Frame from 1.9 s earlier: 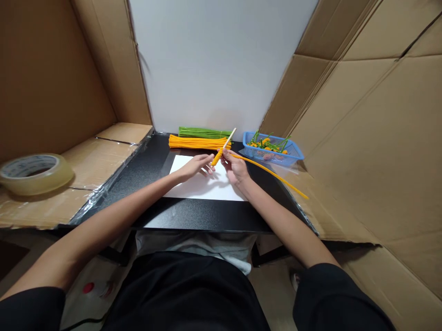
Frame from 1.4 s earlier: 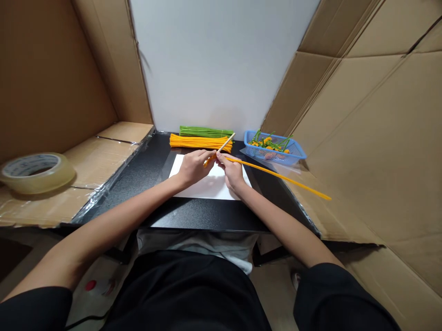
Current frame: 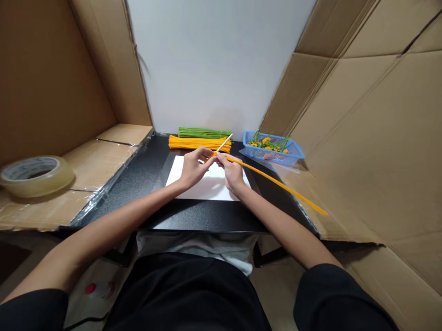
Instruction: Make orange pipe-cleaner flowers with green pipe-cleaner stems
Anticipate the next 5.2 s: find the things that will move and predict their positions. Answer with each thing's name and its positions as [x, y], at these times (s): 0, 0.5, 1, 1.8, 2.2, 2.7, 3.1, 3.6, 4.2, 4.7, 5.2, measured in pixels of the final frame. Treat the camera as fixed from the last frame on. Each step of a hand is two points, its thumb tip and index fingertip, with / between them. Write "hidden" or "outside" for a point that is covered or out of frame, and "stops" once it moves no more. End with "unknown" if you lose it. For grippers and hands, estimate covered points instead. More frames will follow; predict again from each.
left hand: [217, 158]/[213, 155] [216, 155]/[213, 155] [212, 158]/[212, 158] [214, 157]/[205, 153] [220, 161]/[212, 157] [217, 158]/[210, 150] [221, 164]/[213, 158] [219, 158]/[213, 157] [219, 158]/[214, 154] [217, 159]/[216, 154] [216, 160]/[213, 159]

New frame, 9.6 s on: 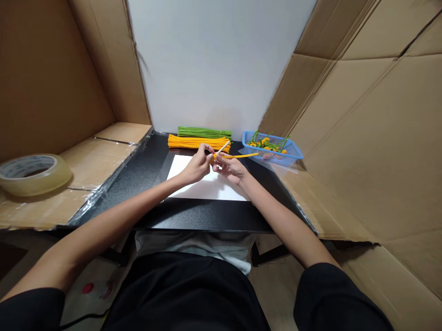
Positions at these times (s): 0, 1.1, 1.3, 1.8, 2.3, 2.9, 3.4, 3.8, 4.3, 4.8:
orange pipe cleaner: [213, 158] [208, 166] [211, 161] [211, 166] [211, 167] [214, 169] [209, 165] [212, 167] [209, 163] [208, 166]

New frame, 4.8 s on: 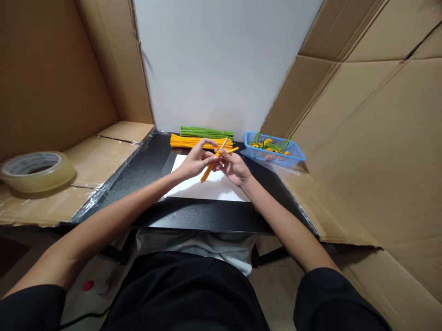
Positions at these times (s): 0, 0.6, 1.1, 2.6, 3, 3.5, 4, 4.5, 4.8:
orange pipe cleaner: [211, 166] [213, 159] [208, 169] [208, 166] [209, 168] [210, 167] [211, 157] [204, 164] [206, 168]
left hand: [221, 157]/[216, 147] [222, 157]/[212, 155] [219, 159]/[219, 154] [221, 156]/[218, 153] [217, 162]/[218, 153] [218, 160]/[216, 156] [221, 155]/[212, 157] [215, 159]/[209, 162] [217, 158]/[213, 166]

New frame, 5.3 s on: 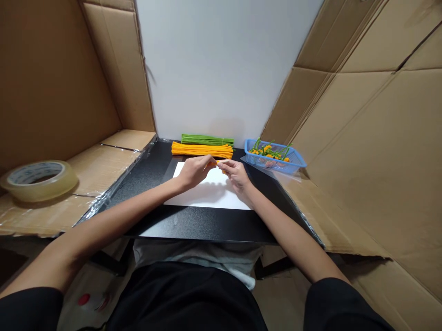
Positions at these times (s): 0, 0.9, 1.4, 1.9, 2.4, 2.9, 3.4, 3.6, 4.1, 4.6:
thin wooden stick: [215, 164] [213, 176] [215, 174] [207, 183] [212, 177] [211, 176] [212, 168] [212, 169] [213, 171] [213, 174]
orange pipe cleaner: [213, 164] [213, 176] [215, 174] [205, 183] [212, 177] [210, 175] [211, 167] [211, 169] [211, 171] [211, 173]
left hand: [215, 166]/[213, 166] [212, 178]/[210, 175] [209, 174]/[208, 179] [206, 185]/[200, 185] [201, 175]/[201, 179] [201, 173]/[201, 179] [199, 171]/[199, 163] [197, 168]/[195, 168] [197, 170]/[194, 171] [199, 173]/[197, 174]
right hand: [216, 164]/[217, 164] [214, 177]/[215, 181] [214, 176]/[219, 182] [209, 184]/[212, 186] [217, 179]/[219, 181] [215, 178]/[216, 181] [222, 173]/[221, 173] [224, 173]/[223, 173] [224, 175]/[222, 175] [218, 177]/[216, 177]

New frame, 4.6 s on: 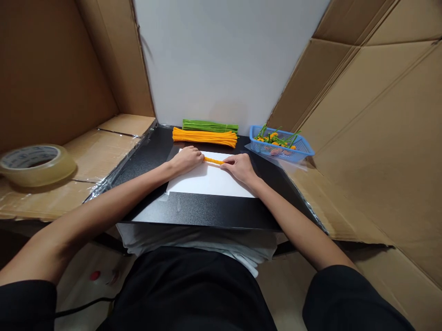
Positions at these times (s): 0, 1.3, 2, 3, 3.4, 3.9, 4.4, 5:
thin wooden stick: [215, 162] [214, 167] [214, 154] [216, 154] [250, 153] [247, 155] [263, 163] [263, 163]
orange pipe cleaner: [213, 161] [214, 167] [206, 152] [195, 152] [191, 150] [186, 155] stops
left hand: [201, 161]/[199, 161] [206, 167]/[205, 170] [198, 154]/[197, 154] [192, 152]/[192, 153] [194, 153]/[193, 146] [170, 136]/[170, 142] [188, 129]/[189, 128] [192, 119]/[191, 122]
right hand: [221, 165]/[219, 165] [214, 169]/[216, 175] [219, 158]/[217, 157] [230, 156]/[233, 162] [260, 156]/[260, 160] [255, 145]/[253, 147] [210, 129]/[207, 129] [205, 130]/[204, 132]

